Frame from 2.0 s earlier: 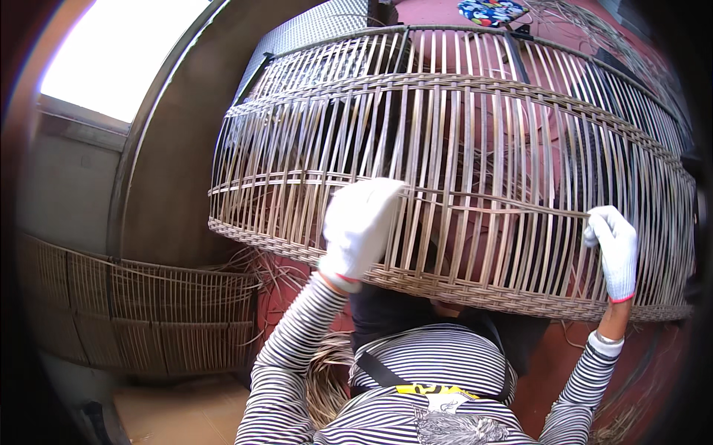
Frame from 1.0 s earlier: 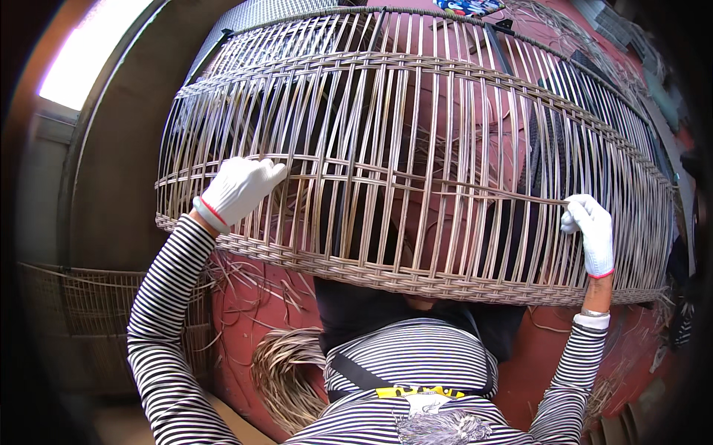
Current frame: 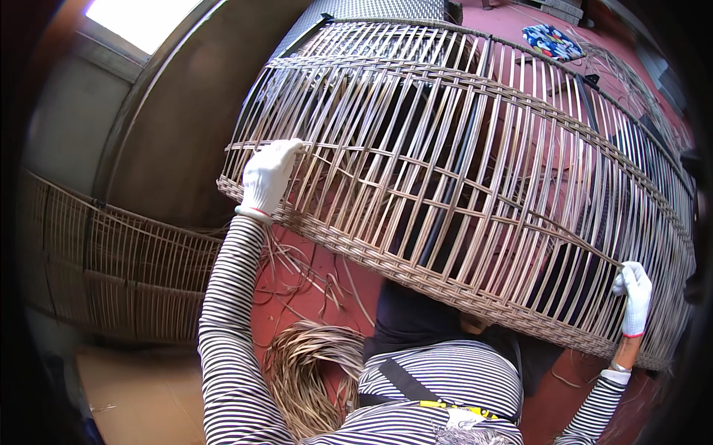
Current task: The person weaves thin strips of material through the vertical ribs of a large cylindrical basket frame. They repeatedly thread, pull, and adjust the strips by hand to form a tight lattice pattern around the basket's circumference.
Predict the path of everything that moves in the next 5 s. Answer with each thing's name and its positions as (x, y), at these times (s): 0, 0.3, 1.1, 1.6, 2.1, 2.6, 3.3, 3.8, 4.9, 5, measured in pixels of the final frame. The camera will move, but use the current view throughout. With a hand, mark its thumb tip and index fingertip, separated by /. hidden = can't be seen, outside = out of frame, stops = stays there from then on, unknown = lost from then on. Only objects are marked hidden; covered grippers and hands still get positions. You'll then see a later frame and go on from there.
thin brown rattan weaving strips: (459, 198) (459, 196) (441, 193) (412, 183) (398, 180) (397, 178) (471, 204) (549, 219) (508, 202) (506, 203)
left hand: (291, 157)/(298, 144) (298, 153)/(299, 143) (287, 174)/(291, 161) (221, 159)/(224, 152) (224, 157)/(226, 151) (218, 156)/(223, 149) (219, 144)/(224, 127) (647, 254)/(642, 247) (517, 209)/(511, 205) (518, 208)/(513, 203)
right hand: (628, 266)/(623, 270) (629, 264)/(623, 267) (631, 264)/(627, 265) (638, 264)/(634, 264) (642, 262)/(639, 262) (642, 263)/(639, 261) (640, 261)/(635, 263) (653, 256)/(651, 249) (522, 214)/(524, 196) (521, 214)/(522, 201)

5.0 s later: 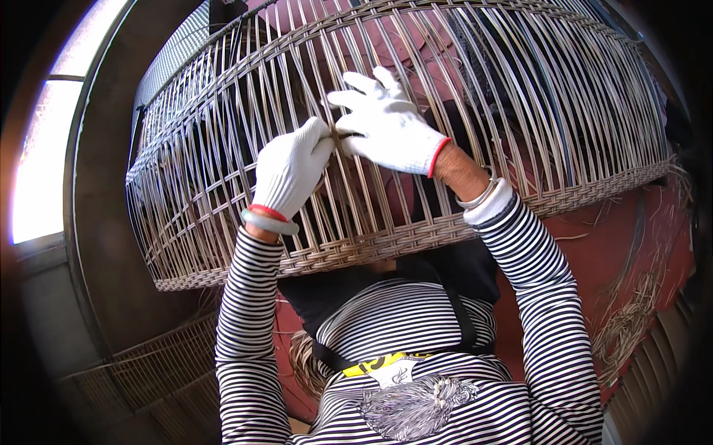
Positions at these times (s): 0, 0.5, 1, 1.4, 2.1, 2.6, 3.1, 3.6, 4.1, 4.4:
thin brown rattan weaving strips: (317, 145) (351, 171) (334, 153) (321, 154) (332, 160) (367, 140) (356, 152) (396, 127) (398, 125) (439, 108)
left hand: (330, 140)/(324, 139) (347, 130)/(352, 106) (385, 154)/(384, 144) (357, 138)/(352, 144) (392, 124)/(382, 138) (403, 118)/(394, 109) (425, 108)/(410, 128) (468, 103)/(454, 106) (472, 103)/(454, 100) (523, 103)/(509, 100)
right hand: (344, 141)/(342, 127) (382, 124)/(382, 115) (399, 134)/(403, 130) (377, 114)/(370, 98) (407, 100)/(400, 84) (439, 92)/(444, 84) (432, 96)/(419, 77) (485, 91)/(485, 91) (485, 103)/(481, 100) (535, 98)/(533, 98)

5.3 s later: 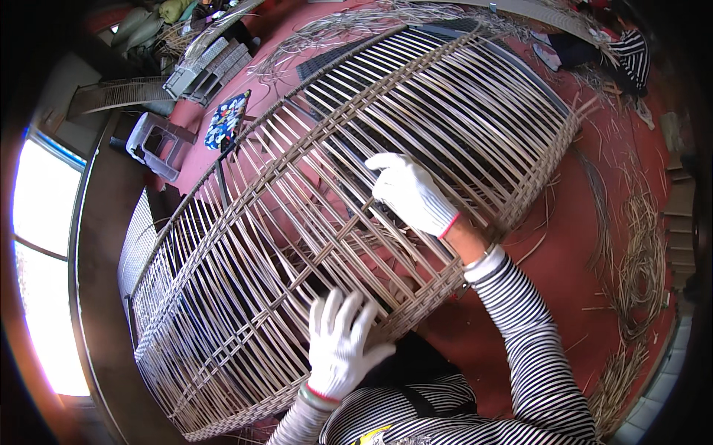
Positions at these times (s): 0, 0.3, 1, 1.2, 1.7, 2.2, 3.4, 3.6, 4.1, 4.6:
large woven rattan basket frame: (312, 228) (324, 221) (337, 220) stops
thin brown rattan weaving strips: (314, 263) (323, 254) (326, 274) (332, 265) (328, 273) (349, 260) (351, 261) (355, 259) (366, 247) (384, 232)
left hand: (385, 338)/(370, 295) (371, 355)/(379, 326) (333, 317)/(325, 296) (390, 243)/(386, 230) (357, 259)/(352, 266) (379, 235)/(368, 215) (398, 210)/(388, 232) (411, 213)/(398, 222) (419, 186)/(417, 205) (431, 184)/(419, 178)
right hand: (373, 186)/(375, 180) (390, 190)/(387, 178) (405, 212)/(402, 205) (411, 225)/(406, 201) (373, 238)/(364, 220) (410, 226)/(417, 227) (413, 197)/(405, 181) (414, 203)/(414, 198) (436, 178)/(437, 172) (457, 157)/(452, 140)

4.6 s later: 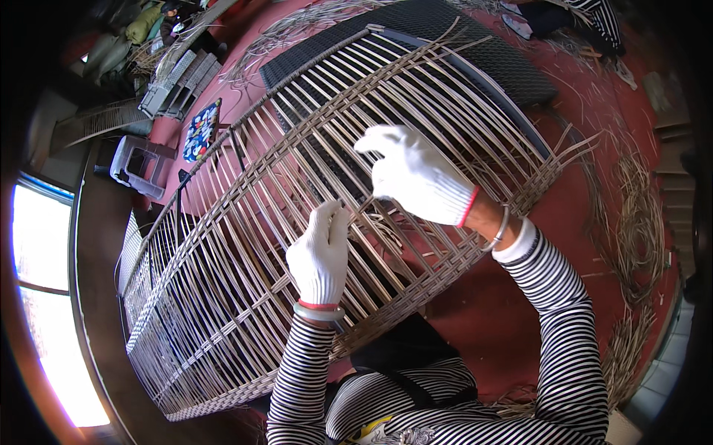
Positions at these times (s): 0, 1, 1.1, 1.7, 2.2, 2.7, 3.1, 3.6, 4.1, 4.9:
thin brown rattan weaving strips: (299, 267) (319, 251) (319, 250) (319, 248) (332, 232) (343, 226) (349, 216) (359, 227) (349, 234) (358, 224)
left hand: (348, 211)/(337, 204) (394, 179)/(382, 186) (395, 176)/(385, 187) (397, 177)/(383, 187) (403, 147)/(406, 169) (419, 145)/(406, 146) (440, 146)/(434, 160) (425, 151)/(422, 175) (439, 159)/(425, 172) (449, 133)/(447, 157)
right hand: (374, 178)/(369, 159) (404, 156)/(408, 152) (404, 157)/(408, 153) (416, 159)/(417, 162) (417, 147)/(412, 132) (449, 113)/(449, 105) (461, 136)/(462, 127) (447, 145)/(439, 120) (443, 146)/(438, 144) (458, 128)/(446, 112)

